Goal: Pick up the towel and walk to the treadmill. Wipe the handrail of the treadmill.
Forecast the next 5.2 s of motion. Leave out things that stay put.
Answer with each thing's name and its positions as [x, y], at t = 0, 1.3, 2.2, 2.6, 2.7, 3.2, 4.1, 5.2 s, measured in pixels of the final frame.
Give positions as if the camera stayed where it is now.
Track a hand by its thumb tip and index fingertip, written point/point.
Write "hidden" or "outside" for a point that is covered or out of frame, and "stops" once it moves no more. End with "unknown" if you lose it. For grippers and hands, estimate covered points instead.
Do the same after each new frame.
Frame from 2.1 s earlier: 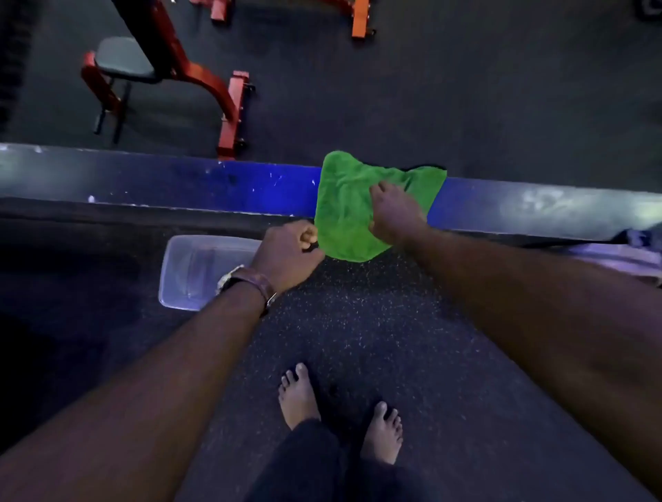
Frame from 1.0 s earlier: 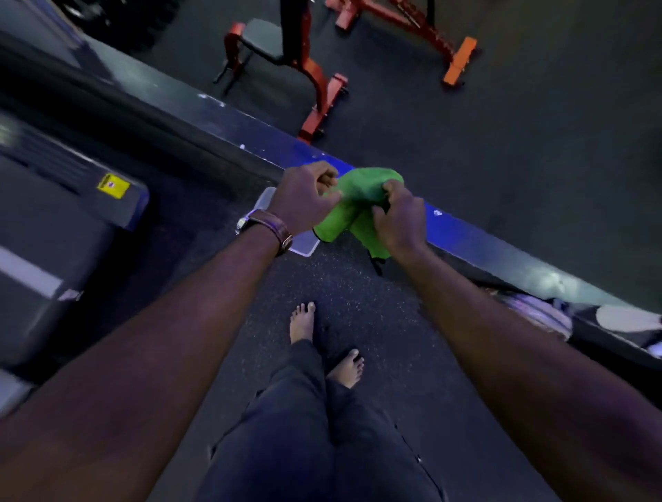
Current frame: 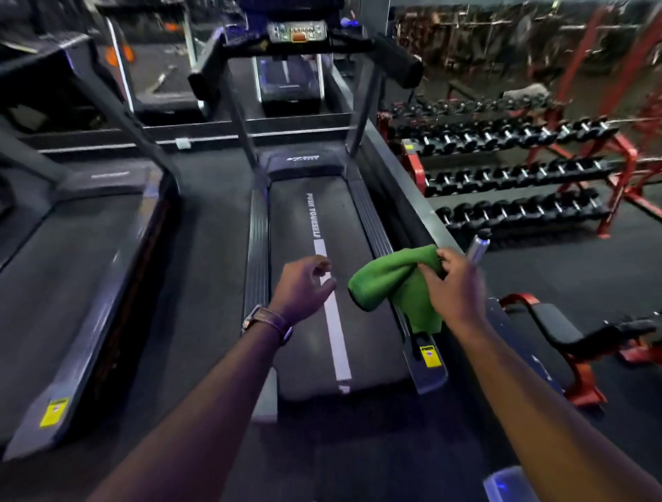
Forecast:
green microfiber towel: [400, 284] [382, 37] [369, 23] [364, 49] [360, 59] [368, 65] [365, 41] [410, 62]
left hand: [338, 285]/[335, 272] [362, 32]/[353, 46] outside/[366, 3] [350, 35]/[364, 26] [347, 47]/[367, 34] [348, 48]/[354, 51] [363, 37]/[367, 33] [389, 62]/[408, 53]
right hand: [425, 268]/[436, 255] [395, 26]/[399, 23] [368, 37]/[383, 47] [383, 37]/[391, 45] [381, 49]/[402, 46] [383, 69]/[391, 74] [367, 50]/[382, 38] [412, 54]/[423, 62]

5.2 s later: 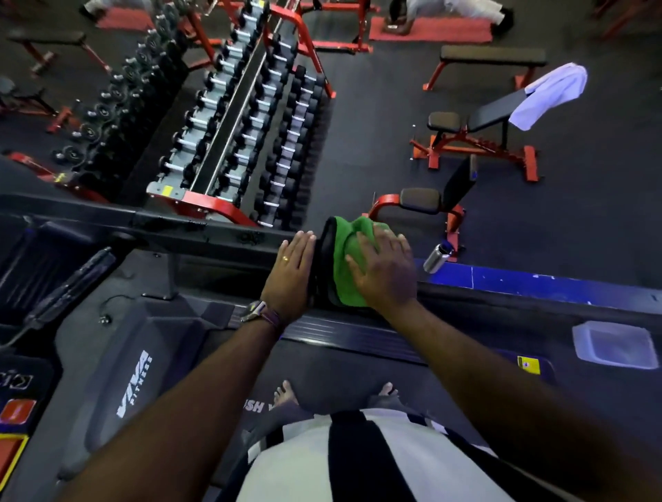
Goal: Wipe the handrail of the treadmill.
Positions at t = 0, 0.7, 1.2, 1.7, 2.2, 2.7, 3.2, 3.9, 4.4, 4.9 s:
green microfiber towel: [354, 261] [365, 255] [362, 253] [400, 256] [368, 261] [359, 261] [363, 261] [336, 274] [346, 270] [348, 264]
left hand: [310, 288]/[310, 241] [300, 264]/[313, 242] [298, 268]/[313, 242] [296, 266]/[313, 242] [297, 269]/[313, 241] [301, 258]/[295, 230] [297, 260]/[290, 233] [290, 257]/[290, 232] stops
right hand: [350, 252]/[365, 240] [340, 234]/[355, 242] [354, 233]/[357, 234] [409, 239]/[398, 243] [368, 278]/[369, 255] [371, 276]/[353, 252] [359, 263]/[396, 252] [356, 280]/[345, 259] [317, 277]/[349, 259] [325, 241]/[342, 235]

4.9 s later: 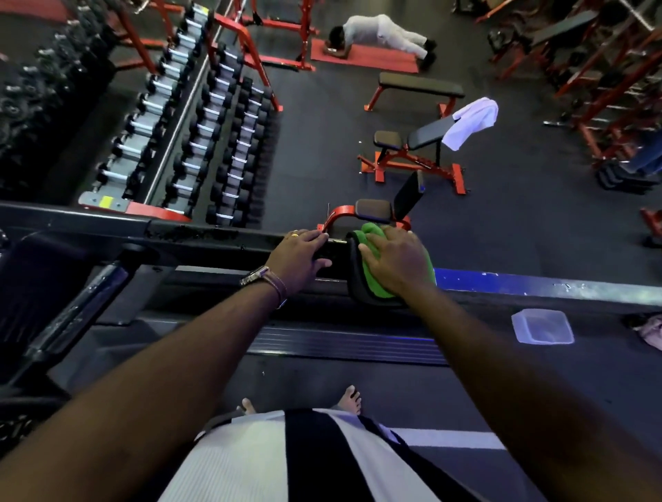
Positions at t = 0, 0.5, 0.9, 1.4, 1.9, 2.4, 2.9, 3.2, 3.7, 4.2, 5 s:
green microfiber towel: [385, 265] [383, 254] [376, 251] [361, 256] [354, 258] [357, 266] [357, 256] [363, 256] [356, 241] [323, 248] [301, 265]
left hand: [328, 264]/[323, 237] [328, 264]/[320, 238] [325, 263]/[311, 234] [308, 255]/[289, 233] [291, 250]/[289, 231] [284, 252]/[287, 235] [283, 254]/[288, 235] [284, 250]/[273, 233] [279, 251]/[267, 228] [247, 243]/[242, 225] [234, 246]/[237, 228]
right hand: [365, 244]/[373, 239] [358, 240]/[361, 241] [349, 238]/[354, 244] [347, 246]/[344, 235] [356, 285]/[334, 267] [352, 287]/[325, 275] [342, 269]/[329, 237] [328, 245]/[332, 233] [322, 246]/[322, 250] [294, 241]/[302, 232] [300, 289]/[271, 277]

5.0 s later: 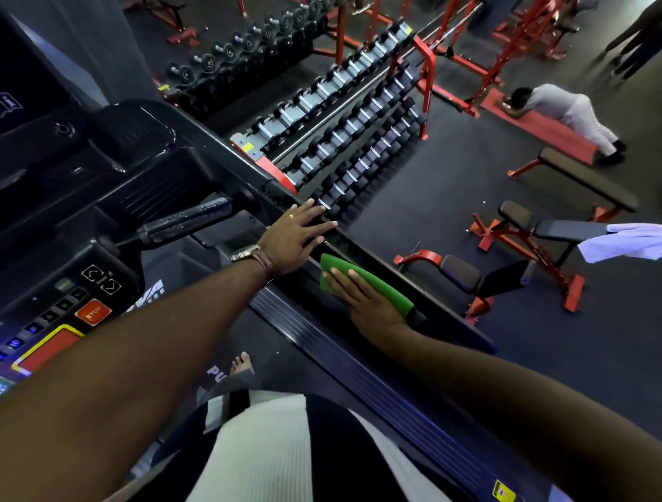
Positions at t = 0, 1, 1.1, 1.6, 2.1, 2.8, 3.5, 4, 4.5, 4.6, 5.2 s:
green microfiber towel: [366, 286] [382, 265] [384, 266] [371, 269] [339, 252] [320, 252] [322, 235] [328, 230] [333, 226] [314, 222] [296, 220]
left hand: [320, 236]/[331, 222] [307, 232]/[323, 215] [307, 232]/[325, 214] [307, 233]/[323, 214] [277, 204]/[276, 189] [280, 204]/[278, 188] [245, 210]/[264, 189] [248, 208]/[264, 188] [231, 211]/[263, 188] [230, 211]/[263, 188] [228, 205]/[236, 168]
right hand: [352, 306]/[334, 281] [357, 243]/[354, 253] [362, 250]/[360, 258] [354, 256]/[364, 236] [324, 273]/[321, 243] [306, 280]/[294, 250] [304, 228]/[315, 201] unknown

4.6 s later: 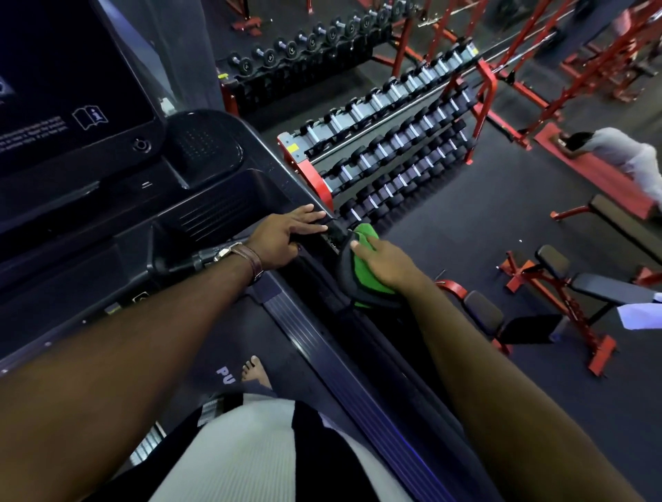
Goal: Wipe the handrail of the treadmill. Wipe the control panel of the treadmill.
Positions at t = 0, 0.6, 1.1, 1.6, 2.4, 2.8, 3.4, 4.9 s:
green microfiber towel: [368, 271] [351, 267] [338, 269] [339, 246] [310, 211] [311, 209] [325, 214] [265, 158]
left hand: [284, 246]/[323, 227] [284, 239]/[299, 202] [279, 238]/[294, 201] [276, 235]/[282, 193] [280, 234]/[263, 214] [270, 224]/[259, 234] [259, 217]/[251, 220] [218, 217]/[224, 175]
right hand: [353, 241]/[361, 242] [335, 285]/[332, 257] [316, 295]/[312, 267] [325, 265]/[319, 231] [293, 203]/[299, 175] [286, 189]/[300, 172] [304, 179]/[300, 187] [246, 150]/[247, 127]

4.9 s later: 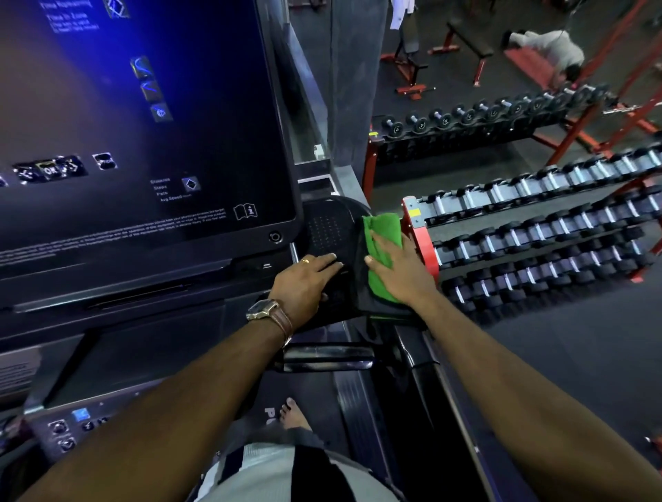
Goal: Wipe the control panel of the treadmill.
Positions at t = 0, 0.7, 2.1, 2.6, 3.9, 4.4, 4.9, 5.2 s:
green microfiber towel: [383, 261] [334, 223] [386, 259] [340, 207] [343, 217] [331, 269] [325, 296] [353, 301]
left hand: [317, 308]/[336, 270] [319, 294]/[321, 288] [306, 307]/[314, 280] [309, 301]/[315, 279] [294, 303]/[293, 300] [262, 291]/[262, 290] [261, 300]/[264, 296] [279, 322]/[272, 311]
right hand: [367, 250]/[376, 225] [309, 231]/[308, 212] [364, 222]/[372, 233] [298, 214]/[294, 194] [317, 225]/[324, 204] [344, 312]/[314, 290] [344, 319]/[329, 319] [365, 314]/[347, 307]

